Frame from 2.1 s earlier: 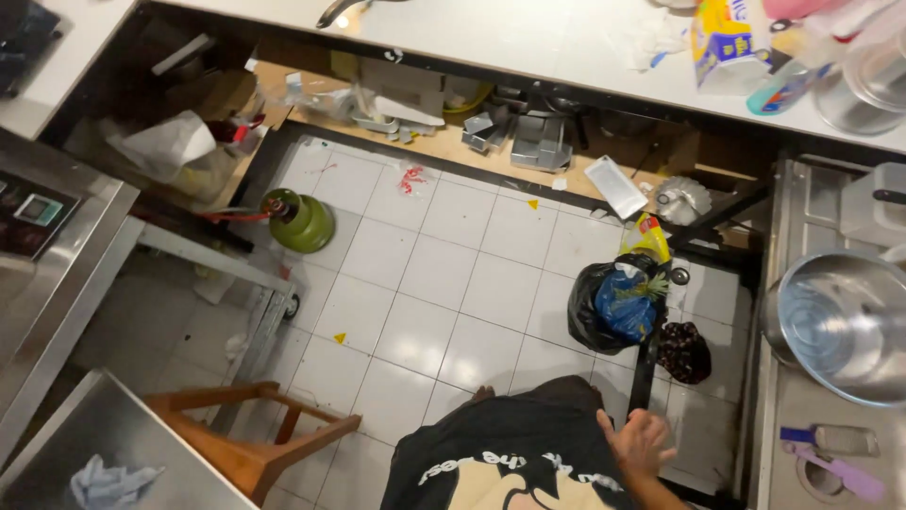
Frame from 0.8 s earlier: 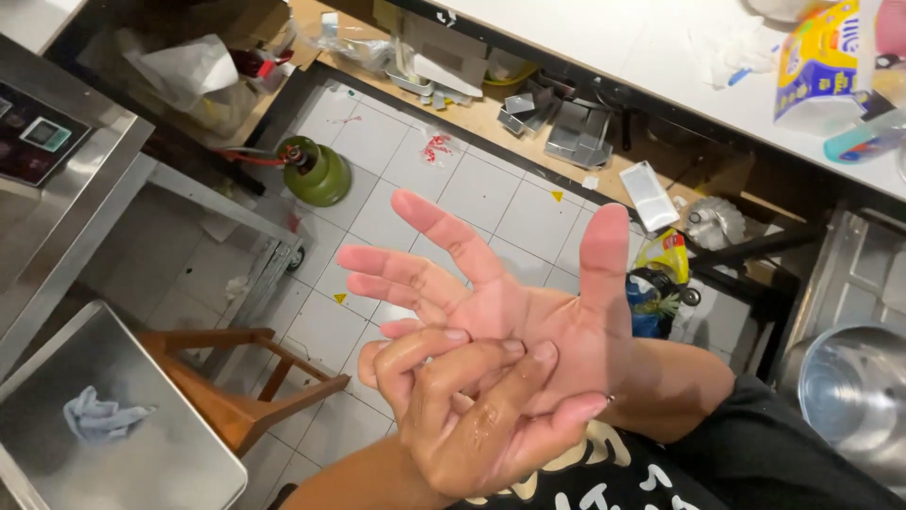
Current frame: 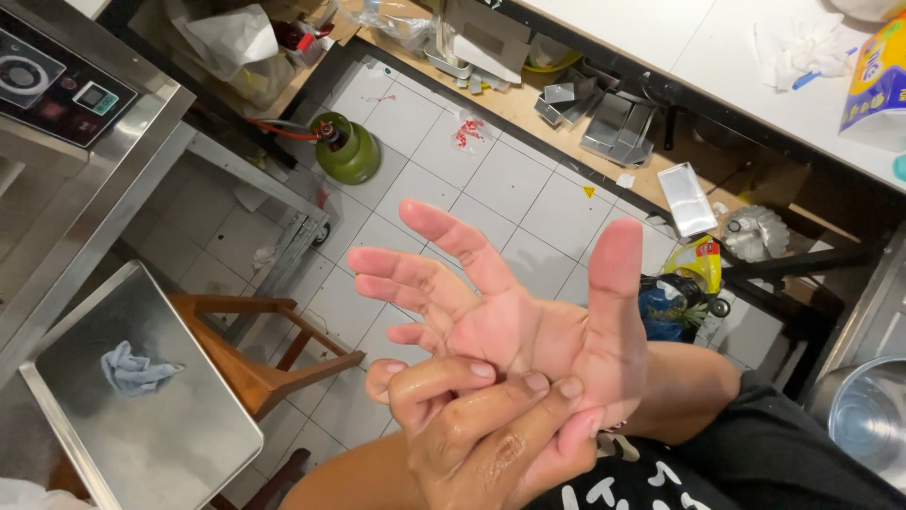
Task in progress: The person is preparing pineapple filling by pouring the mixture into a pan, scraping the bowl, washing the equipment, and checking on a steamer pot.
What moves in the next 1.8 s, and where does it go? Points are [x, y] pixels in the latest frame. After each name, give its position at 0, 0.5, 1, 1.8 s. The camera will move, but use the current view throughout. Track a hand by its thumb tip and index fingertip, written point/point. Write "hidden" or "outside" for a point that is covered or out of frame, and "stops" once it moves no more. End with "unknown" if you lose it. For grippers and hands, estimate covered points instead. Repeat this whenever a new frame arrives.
left hand: [579, 396]/[576, 402] [522, 372]/[516, 375] [522, 302]/[531, 317] [566, 284]/[562, 280]
right hand: [636, 231]/[413, 210] [590, 221]/[387, 201] [490, 212]/[414, 161] [627, 136]/[436, 133]

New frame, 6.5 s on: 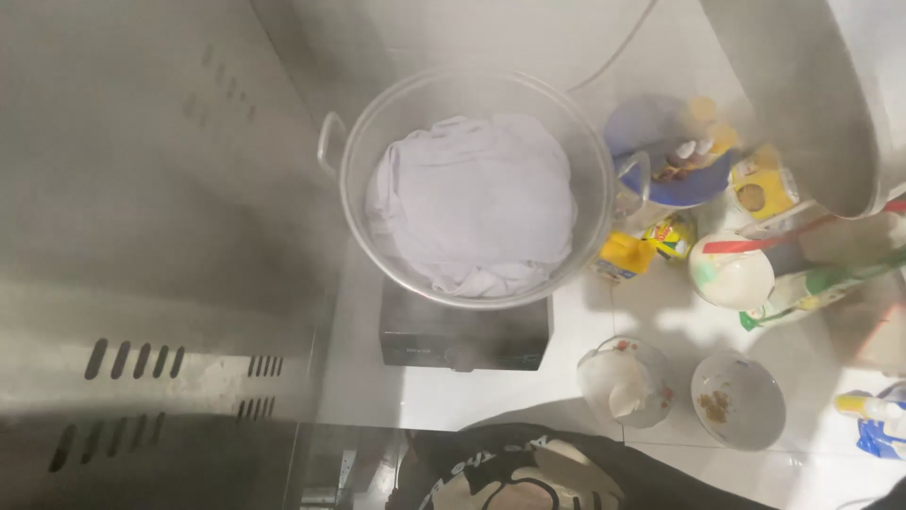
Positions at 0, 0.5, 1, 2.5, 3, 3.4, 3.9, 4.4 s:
aluminium pot lid with black knob: hidden hidden hidden outside [689, 454] stops
white steamer cloth: [474, 205] [474, 205] [474, 205] [474, 205] [474, 205] [447, 220] [448, 212] [447, 202]

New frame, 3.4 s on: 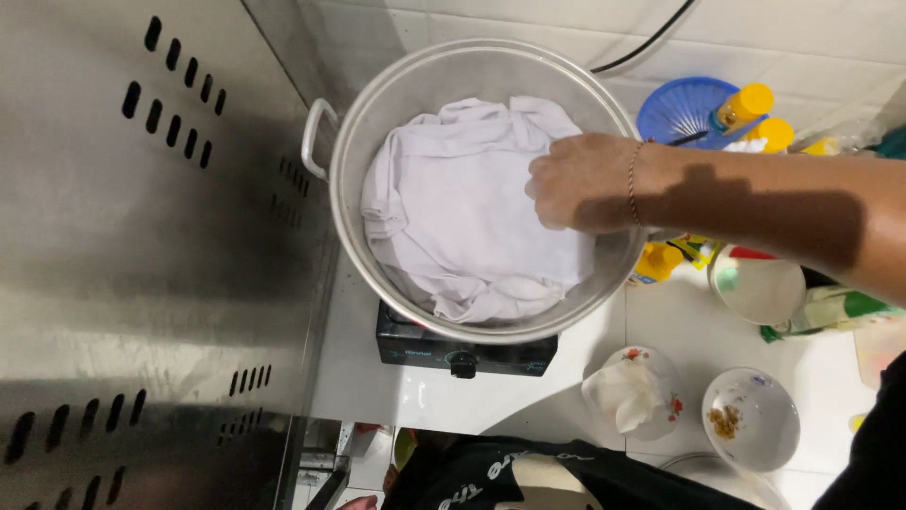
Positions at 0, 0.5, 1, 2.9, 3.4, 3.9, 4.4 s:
white steamer cloth: [474, 210] [479, 210] [476, 193] [459, 190] [471, 185] [475, 198] [479, 196]
right hand: [542, 209]/[568, 210] [501, 140]/[521, 131] [471, 62]/[483, 63] [519, 67]/[560, 92] [489, 108]/[489, 92] [455, 117]/[449, 122] [464, 106]/[479, 110]

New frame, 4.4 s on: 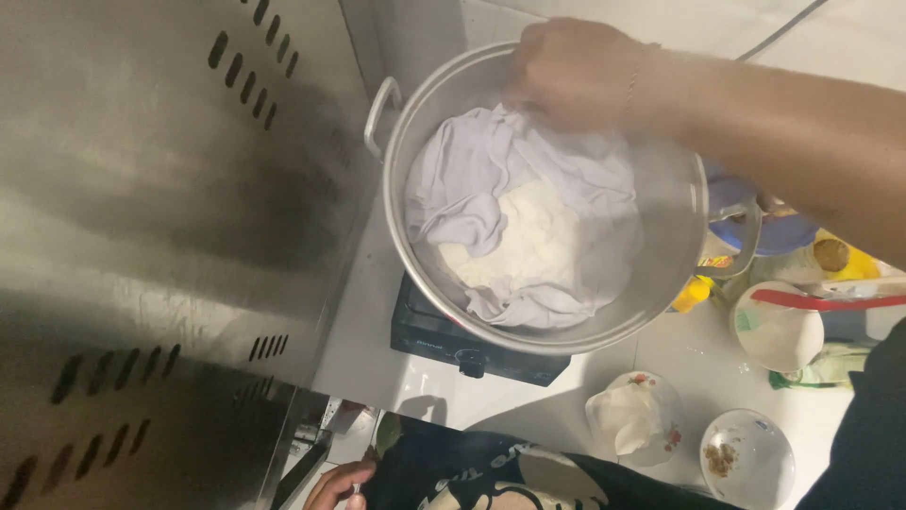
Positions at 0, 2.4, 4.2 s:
aluminium pot lid with black knob: [686, 509] [686, 509] [565, 152]
left hand: [363, 489]/[374, 471] outside outside
right hand: [521, 106]/[534, 112] outside [562, 138]/[584, 118]

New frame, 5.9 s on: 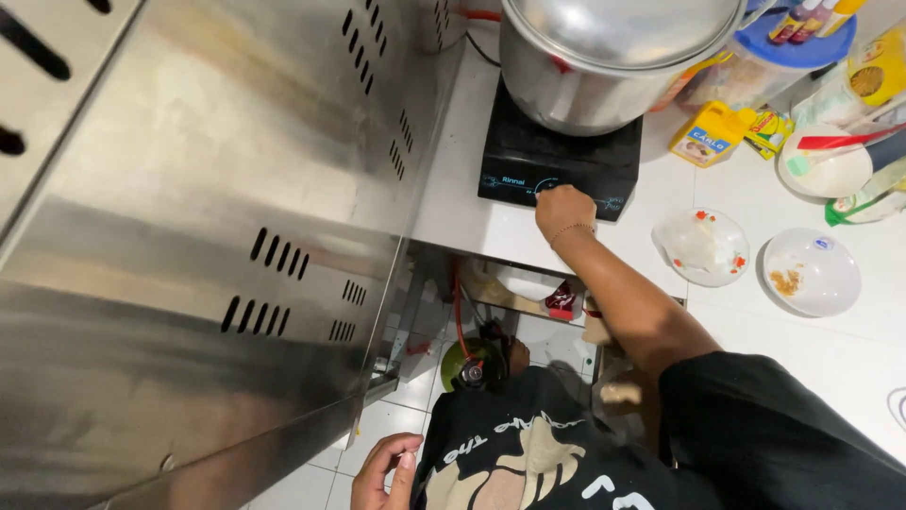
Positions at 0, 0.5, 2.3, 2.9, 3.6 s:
light blue rag: hidden outside [99, 436] outside outside
left hand: [409, 452]/[422, 443] outside [143, 433]/[140, 418] outside outside
right hand: [538, 193]/[552, 212] [500, 296]/[519, 312] unknown

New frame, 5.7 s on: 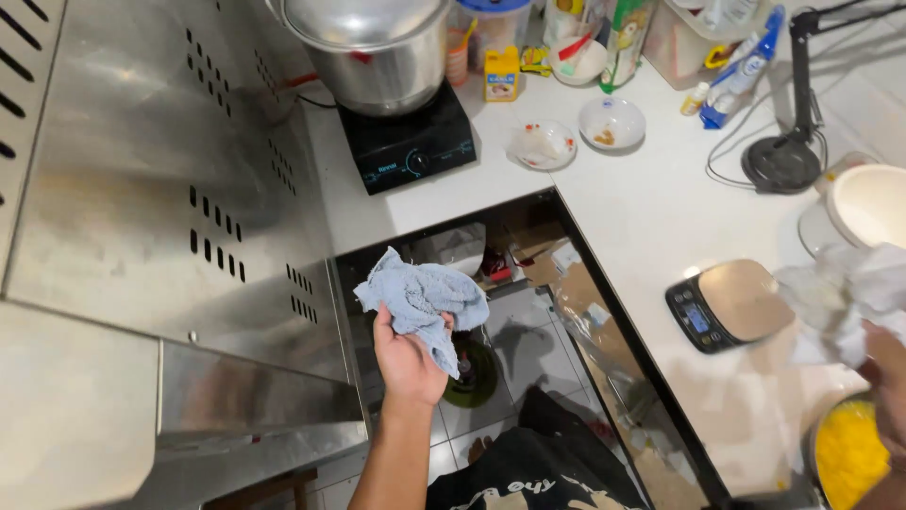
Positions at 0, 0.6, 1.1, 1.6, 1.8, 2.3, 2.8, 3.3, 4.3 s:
aluminium pot lid with black knob: [361, 17] [361, 17] [361, 17] [361, 17] [361, 17] [380, 2] [426, 17] [419, 29] [557, 129]
aluminium steamer pot: [371, 60] [371, 60] [371, 60] [388, 46] [392, 56] [396, 52] [444, 54] [437, 65] [556, 154]
light blue rag: [422, 300] [249, 23] outside outside outside outside [312, 13] [301, 26] [468, 88]
crumpled white tissue: hidden outside outside outside outside outside outside outside [662, 107]
left hand: [383, 298]/[408, 279] [241, 18]/[243, 45] outside/[254, 9] outside/[266, 9] outside/[274, 10] outside [310, 12]/[302, 31] [305, 27]/[291, 47] [467, 88]/[450, 105]

